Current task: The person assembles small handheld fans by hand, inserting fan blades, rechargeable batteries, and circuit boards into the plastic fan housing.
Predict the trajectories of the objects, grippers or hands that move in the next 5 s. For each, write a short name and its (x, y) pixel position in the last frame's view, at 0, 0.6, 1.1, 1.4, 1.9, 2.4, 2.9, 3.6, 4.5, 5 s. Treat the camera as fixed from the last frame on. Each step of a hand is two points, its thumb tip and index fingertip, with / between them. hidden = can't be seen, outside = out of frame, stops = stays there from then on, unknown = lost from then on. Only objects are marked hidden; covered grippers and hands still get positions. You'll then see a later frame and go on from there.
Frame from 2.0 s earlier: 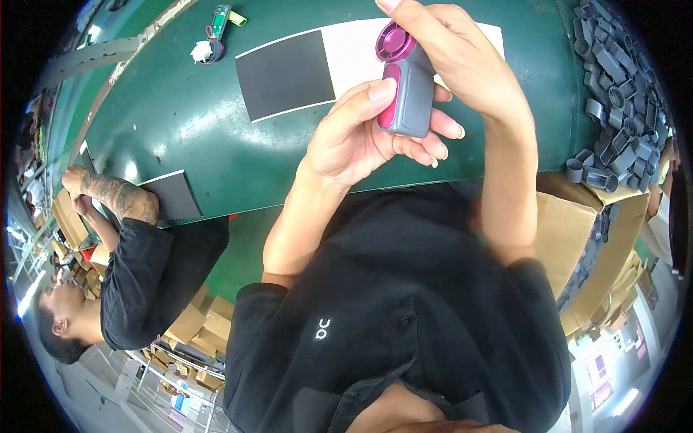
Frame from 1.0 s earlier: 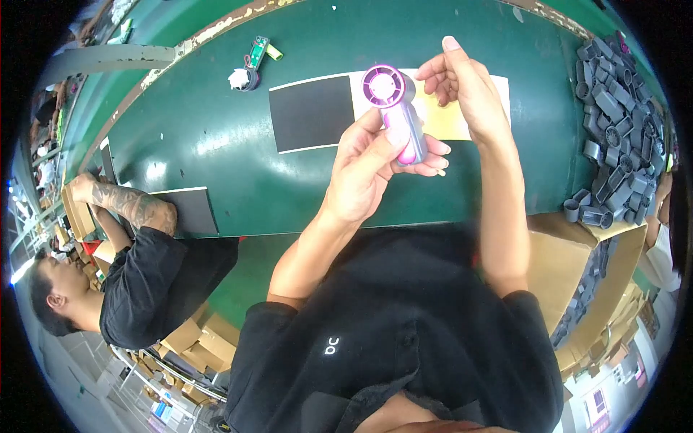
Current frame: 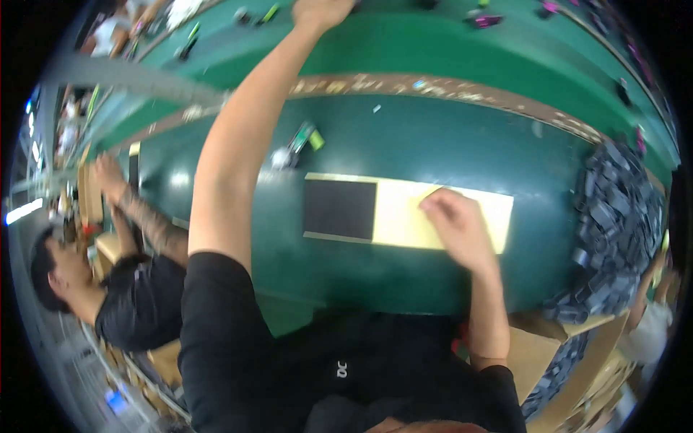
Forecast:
fan front assembly with blades, circuit board and green battery: (295, 147) (296, 149) (397, 261) (413, 268) (426, 268) (446, 277) (509, 282) (540, 274) (446, 270) (445, 251)
grey plastic fan housing: hidden hidden hidden hidden hidden hidden hidden (559, 204) (442, 209) (440, 214)
left hand: outside (307, 160)/(293, 128) (392, 267)/(399, 210) (404, 269)/(413, 225) (420, 273)/(431, 234) (446, 231)/(444, 229) (569, 193)/(559, 187) (544, 215)/(548, 197) (441, 243)/(441, 182) (437, 240)/(412, 177)
right hand: (424, 205)/(425, 208) (379, 219)/(390, 219) (451, 193)/(411, 199) (459, 213)/(449, 205) (446, 237)/(446, 222) (456, 244)/(461, 227) (515, 257)/(516, 252) (538, 262)/(544, 263) (455, 234)/(457, 236) (450, 241)/(460, 241)

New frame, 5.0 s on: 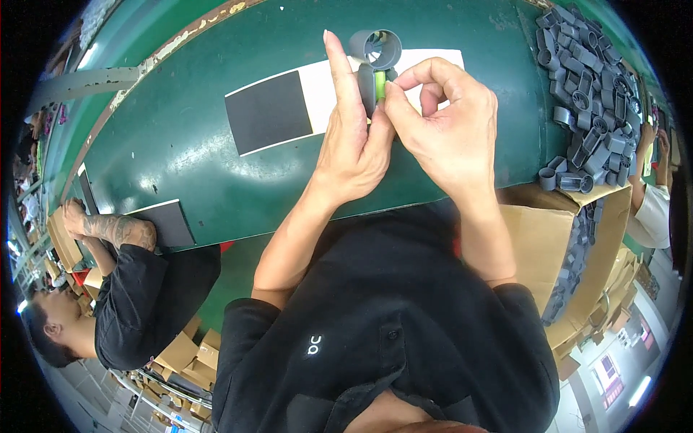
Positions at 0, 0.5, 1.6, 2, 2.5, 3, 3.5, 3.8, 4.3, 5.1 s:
fan front assembly with blades, circuit board and green battery: (381, 87) (376, 88) (387, 84) (381, 78) (384, 78) (381, 79) (378, 75) (379, 75) (387, 119) (380, 133)
grey plastic fan housing: (374, 70) (375, 73) (384, 71) (384, 65) (386, 64) (379, 63) (377, 61) (379, 62) (375, 65) (374, 78)
left hand: (384, 105)/(323, 39) (386, 107)/(345, 39) (393, 107)/(352, 39) (404, 103)/(353, 30) (386, 95)/(354, 32) (378, 100)/(339, 38) (391, 99)/(345, 36) (397, 101)/(348, 35) (367, 98)/(348, 39) (364, 111)/(353, 49)
right hand: (395, 94)/(408, 92) (390, 96)/(402, 91) (394, 95)/(412, 93) (388, 89)/(404, 87) (394, 90)/(411, 90) (395, 86)/(410, 85) (389, 87)/(405, 87) (390, 89)/(404, 89) (414, 95)/(406, 77) (373, 83)/(368, 52)

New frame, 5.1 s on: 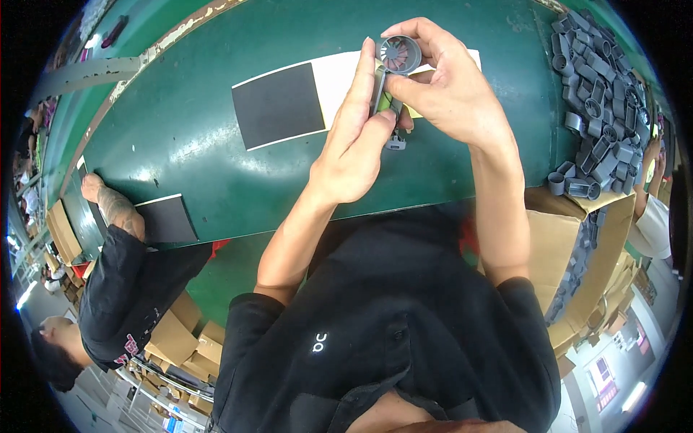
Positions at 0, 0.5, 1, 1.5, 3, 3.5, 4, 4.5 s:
fan front assembly with blades, circuit board and green battery: (396, 132) (323, 179) (296, 178) (309, 149) (341, 146) (346, 140) (350, 149) hidden
grey plastic fan housing: (392, 74) (304, 124) (261, 114) (268, 101) (307, 88) (302, 83) (305, 83) (312, 83)
small black foam pad: hidden hidden (309, 72) (309, 72) (310, 116) (310, 112) (316, 109) (316, 109)
left hand: (381, 108)/(371, 42) (306, 157)/(292, 99) (268, 143)/(254, 94) (273, 126)/(249, 86) (317, 131)/(279, 76) (319, 120)/(273, 75) (326, 123)/(280, 75) (322, 121)/(292, 68)
right hand: (392, 79)/(387, 47) (363, 91)/(364, 46) (321, 85)/(327, 63) (317, 77)/(317, 64) (316, 110)/(319, 104) (312, 103)/(312, 95) (320, 105)/(318, 95) (323, 100)/(327, 101)

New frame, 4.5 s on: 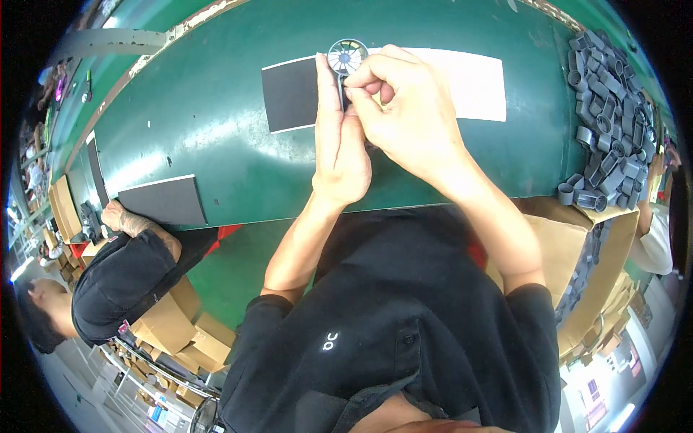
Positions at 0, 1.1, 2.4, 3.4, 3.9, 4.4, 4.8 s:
fan front assembly with blades, circuit board and green battery: hidden (392, 143) (405, 139) (437, 102) (432, 116) (425, 134) (433, 144)
grey plastic fan housing: (346, 73) (379, 74) (374, 69) (394, 95) (402, 101) (411, 110) (428, 123)
small black foam pad: (349, 97) (383, 91) (380, 88) hidden hidden hidden hidden
left hand: (353, 110)/(327, 56) (377, 114)/(359, 50) (329, 89)/(385, 50) (391, 121)/(388, 66) (397, 126)/(389, 72) (408, 141)/(410, 83) (429, 162)/(414, 108)
right hand: (358, 89)/(362, 91) (401, 96)/(421, 35) (438, 103)/(414, 91) (432, 109)/(439, 60) (415, 119)/(421, 71) (431, 95)/(423, 64) (456, 54)/(428, 84)

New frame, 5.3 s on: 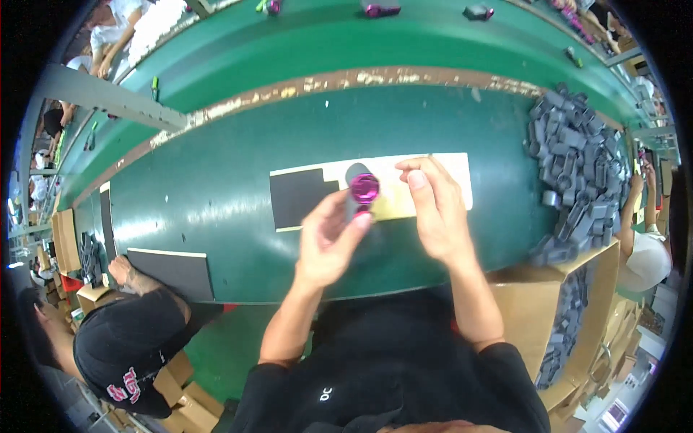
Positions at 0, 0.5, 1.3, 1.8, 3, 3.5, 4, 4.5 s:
fan front assembly with blades, circuit board and green battery: (364, 198) (313, 113) (309, 36) (308, 11) (308, 11) (308, 11) hidden hidden
grey plastic fan housing: (356, 182) (305, 123) (235, 28) (299, 16) (299, 16) (299, 16) hidden hidden
fan front assembly with blades, circuit board and green battery: (271, 6) (271, 6) (271, 6) (271, 6) (335, 23) (402, 177) (435, 197) (418, 172)
fan front assembly with blades, circuit board and green battery: (156, 89) (156, 89) (156, 89) (156, 89) (156, 89) (199, 78) (257, 125) (255, 123)
left hand: (368, 218)/(363, 190) (323, 132)/(322, 114) (248, 24)/(224, 31) (269, 70)/(264, 64) (251, 64)/(237, 54) (215, 80)/(201, 78) (258, 129)/(239, 111) (414, 112)/(420, 87)
right hand: (408, 174)/(405, 169) (427, 175)/(420, 179) (397, 176)/(403, 175) (363, 183)/(373, 178) (382, 49)/(377, 37) (410, 195)/(409, 172) (439, 202)/(439, 178) (407, 177)/(408, 153)

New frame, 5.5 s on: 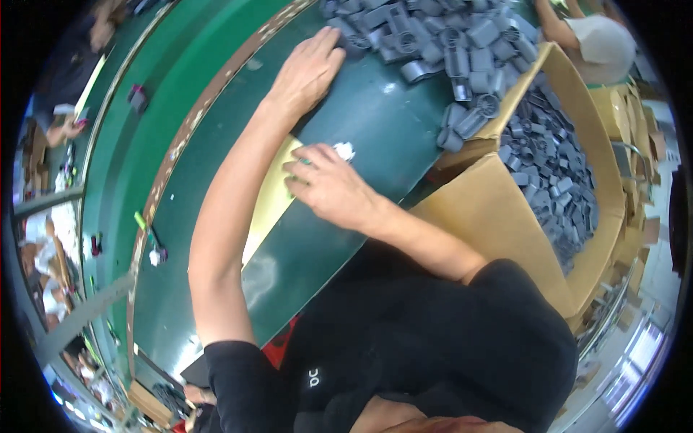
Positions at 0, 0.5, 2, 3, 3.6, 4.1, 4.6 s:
fan front assembly with blades, circuit board and green battery: (340, 153) (330, 161) (251, 272) (221, 261) (245, 272) (212, 264) (224, 292)
grey plastic fan housing: hidden (359, 54) (248, 214) (243, 220) (244, 214) (231, 223) (216, 244)
left hand: (330, 60)/(336, 46) (346, 53)/(358, 39) (265, 233)/(226, 208) (255, 234)/(213, 214) (261, 240)/(225, 203) (247, 238)/(214, 212) (231, 270)/(202, 235)
right hand: (306, 195)/(292, 183) (307, 216)/(297, 210) (254, 220)/(249, 200) (260, 236)/(260, 226) (261, 238)/(261, 229) (272, 269)/(256, 262) (249, 267)/(239, 257)

